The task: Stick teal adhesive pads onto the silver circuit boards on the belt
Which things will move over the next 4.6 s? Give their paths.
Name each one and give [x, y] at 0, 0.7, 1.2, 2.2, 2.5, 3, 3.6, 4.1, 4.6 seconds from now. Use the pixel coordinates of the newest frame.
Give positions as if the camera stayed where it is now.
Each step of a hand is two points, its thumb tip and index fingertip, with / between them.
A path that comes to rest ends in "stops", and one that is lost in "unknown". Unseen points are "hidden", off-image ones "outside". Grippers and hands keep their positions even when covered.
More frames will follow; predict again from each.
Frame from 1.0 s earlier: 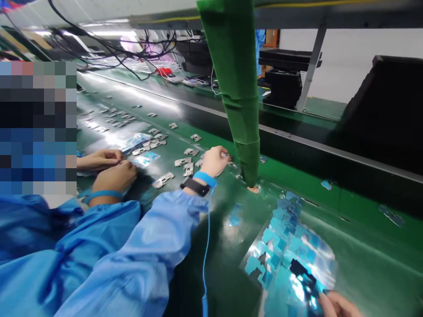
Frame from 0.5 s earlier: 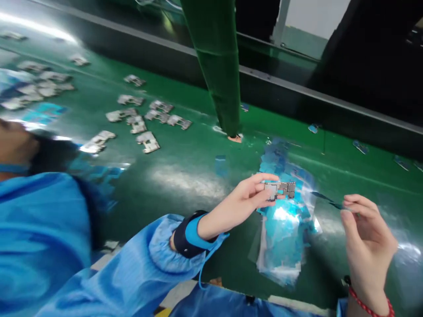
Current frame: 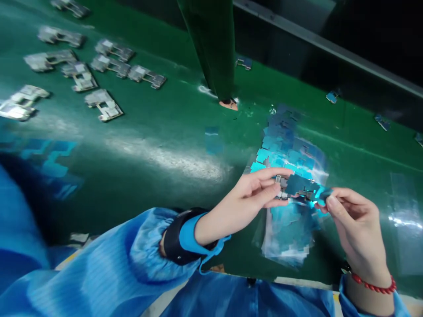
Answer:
teal adhesive pad: [307, 189] [298, 193] [297, 193] [296, 191] [295, 191] [295, 190] [293, 191] stops
left hand: [287, 186]/[298, 174] [285, 207]/[300, 181] [288, 209]/[300, 182] [288, 208]/[297, 183] [291, 207]/[297, 183] [291, 197]/[296, 183] [290, 194]/[297, 182] [289, 195]/[295, 181] [287, 194]/[290, 180]
right hand: [325, 199]/[324, 199] [315, 202]/[315, 201] [314, 200]/[313, 200] [312, 199]/[311, 198] [312, 199]/[312, 198] [310, 199]/[310, 199] [307, 200]/[308, 200] [306, 199]/[310, 198] [304, 200]/[308, 198]

